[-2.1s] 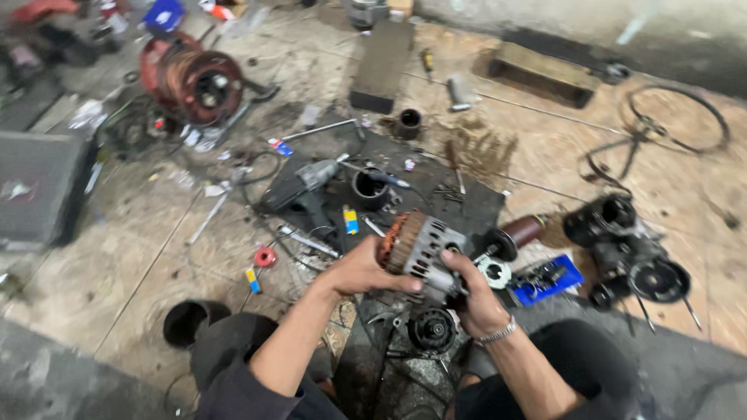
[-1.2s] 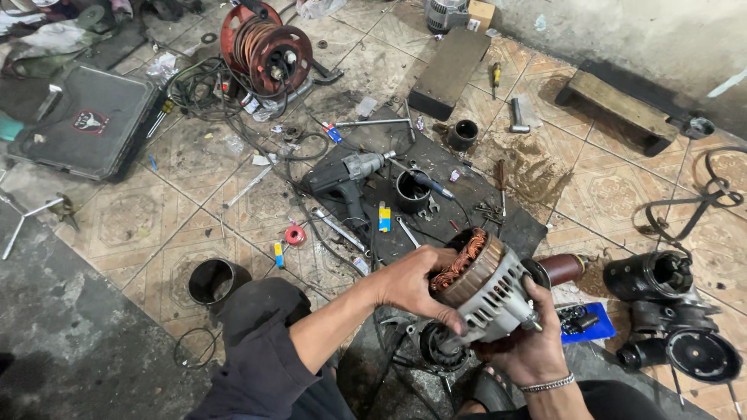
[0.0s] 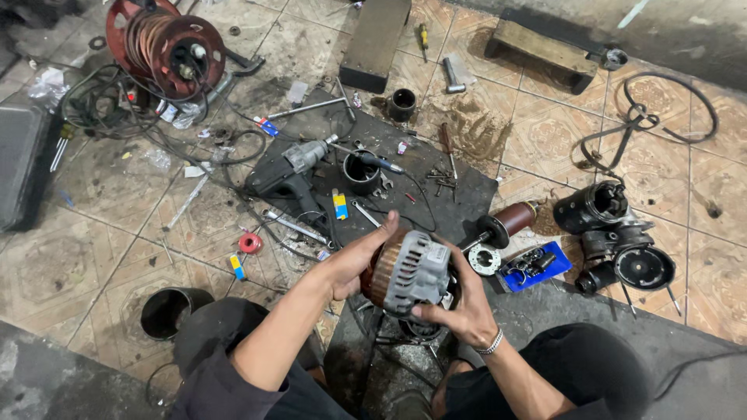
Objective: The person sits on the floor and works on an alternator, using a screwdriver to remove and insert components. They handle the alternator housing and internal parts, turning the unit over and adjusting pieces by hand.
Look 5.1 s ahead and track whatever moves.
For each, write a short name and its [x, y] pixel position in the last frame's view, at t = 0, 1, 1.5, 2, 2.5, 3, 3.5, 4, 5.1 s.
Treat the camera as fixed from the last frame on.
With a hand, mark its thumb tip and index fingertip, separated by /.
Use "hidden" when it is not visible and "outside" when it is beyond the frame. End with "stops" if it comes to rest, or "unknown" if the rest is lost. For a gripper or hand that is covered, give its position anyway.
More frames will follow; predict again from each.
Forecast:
alternator housing with copper stator windings: [409, 272] [423, 279] [428, 273] [411, 285] [409, 289] [409, 288] [408, 287] [408, 280] [449, 281]
left hand: [388, 216]/[418, 244] [403, 226]/[430, 252] [401, 233]/[429, 260] [403, 232]/[425, 260] [406, 250]/[419, 261] [409, 257]/[420, 266] [409, 256]/[419, 267] [412, 259]/[421, 259] [416, 265]/[419, 226]
right hand: [419, 314]/[434, 240] [444, 308]/[449, 246] [470, 284]/[446, 249] [433, 316]/[439, 249] [424, 326]/[432, 249] [425, 328]/[430, 256] [423, 328]/[429, 257] [428, 323]/[432, 254] [497, 277]/[462, 258]

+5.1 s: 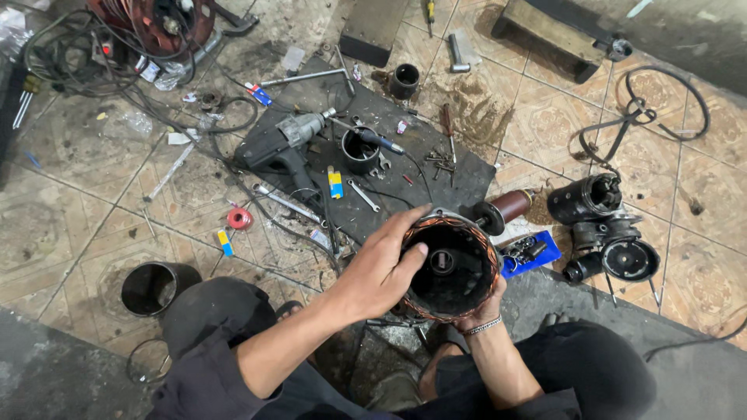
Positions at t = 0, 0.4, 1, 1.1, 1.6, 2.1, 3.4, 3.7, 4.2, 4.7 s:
alternator housing with copper stator windings: [448, 266] [438, 253] [403, 258] [401, 256] [384, 271] [370, 267] [365, 266] [363, 263] [360, 262] [357, 261]
left hand: [420, 250]/[425, 210] [413, 243]/[410, 197] [395, 256]/[386, 210] [388, 251]/[380, 216] [368, 268]/[362, 257] [352, 271]/[340, 271] [351, 265]/[341, 272] [356, 268]/[333, 253] [366, 280]/[364, 272] [363, 272]/[362, 265]
right hand: [493, 263]/[458, 243] [481, 253]/[451, 237] [436, 235]/[408, 236] [433, 234]/[403, 237] [398, 240]/[378, 249] [377, 257]/[380, 238] [382, 307]/[384, 290] [374, 305]/[374, 289] [372, 312]/[375, 297] [371, 310]/[373, 297]

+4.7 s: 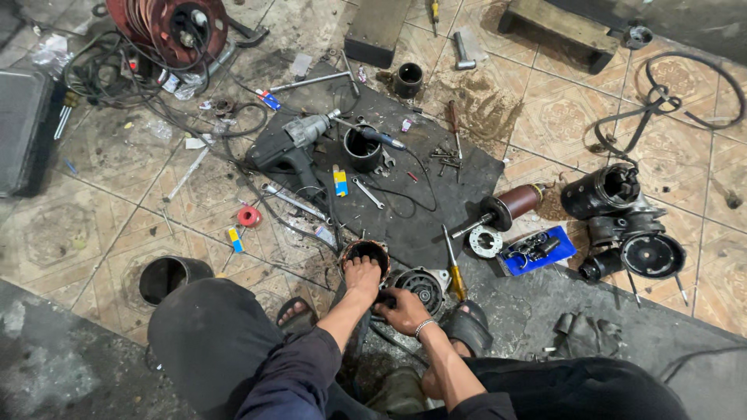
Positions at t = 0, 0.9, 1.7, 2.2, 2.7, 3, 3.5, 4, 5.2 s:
left hand: [372, 271]/[371, 264] [381, 269]/[379, 262] [380, 268]/[378, 259] [380, 270]/[379, 260] [380, 269]/[377, 262] [383, 274]/[379, 262] [384, 277]/[380, 267] [386, 276]/[380, 266] [376, 232]/[375, 228]
right hand: [378, 307]/[380, 295] [387, 304]/[389, 292] [387, 302]/[390, 289] [387, 302]/[391, 288] [389, 298]/[392, 284] [395, 282]/[398, 273] [394, 275]/[398, 269] [394, 280]/[399, 273] [320, 238]/[324, 241]

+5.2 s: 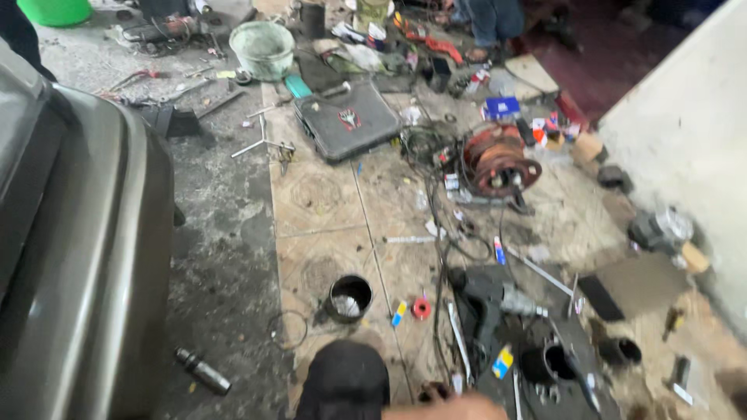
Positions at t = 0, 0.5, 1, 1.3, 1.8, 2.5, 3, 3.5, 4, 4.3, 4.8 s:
right hand: [428, 370]/[425, 374] [393, 282]/[397, 274] [382, 279]/[378, 268] [383, 315]/[391, 308] outside outside outside outside outside outside outside

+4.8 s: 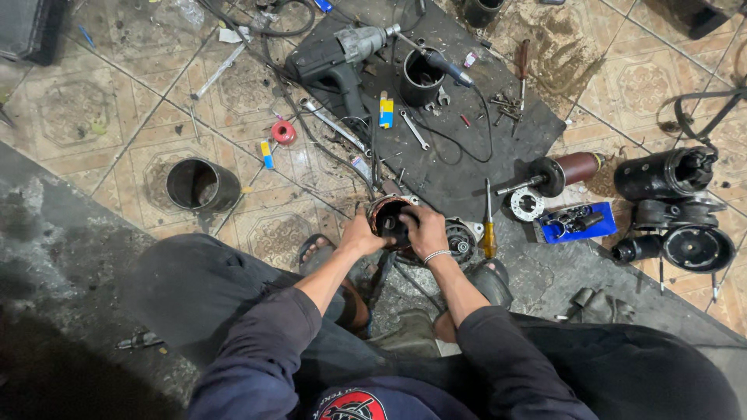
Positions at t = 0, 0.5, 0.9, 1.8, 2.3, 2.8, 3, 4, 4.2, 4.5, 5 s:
left hand: [393, 243]/[360, 209] [397, 245]/[366, 208] [398, 247]/[365, 206] [397, 246]/[367, 207] [397, 247]/[363, 199] [396, 247]/[370, 206] [397, 245]/[373, 211] [398, 247]/[371, 215] [399, 247]/[372, 215] [399, 246]/[370, 216] [390, 243]/[373, 198]
right hand: [402, 217]/[404, 208] [402, 225]/[401, 213] [402, 224]/[401, 214] [404, 225]/[398, 215] [402, 226]/[398, 213] [399, 228]/[394, 211] [401, 223]/[394, 208] [400, 222]/[392, 212] [398, 224]/[392, 208] [399, 228]/[392, 207] [398, 233]/[395, 216]

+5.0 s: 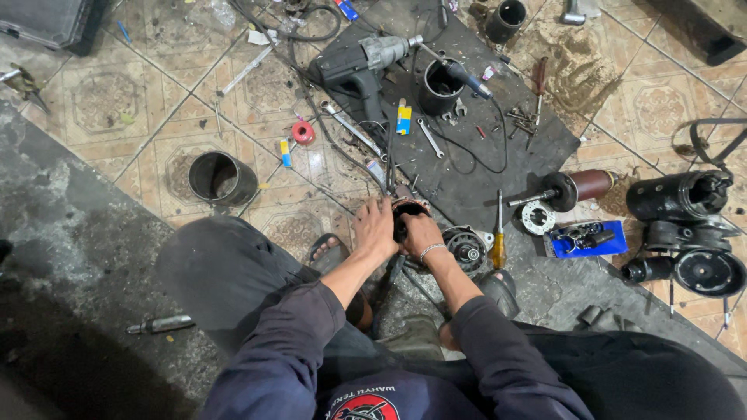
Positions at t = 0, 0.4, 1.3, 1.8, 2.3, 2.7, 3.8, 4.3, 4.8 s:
left hand: [398, 248]/[385, 202] [399, 237]/[411, 212] [386, 248]/[399, 229] [383, 248]/[399, 227] [379, 250]/[398, 225] [372, 251]/[389, 227] [407, 234]/[408, 219] [401, 250]/[405, 218] [409, 224]/[406, 207]
right hand: [406, 240]/[404, 222] [405, 233]/[407, 227] [396, 244]/[396, 231] [391, 246]/[393, 233] [391, 252]/[393, 233] [393, 244]/[392, 237] [422, 230]/[416, 226] [483, 207]/[472, 194] [541, 208]/[535, 194]

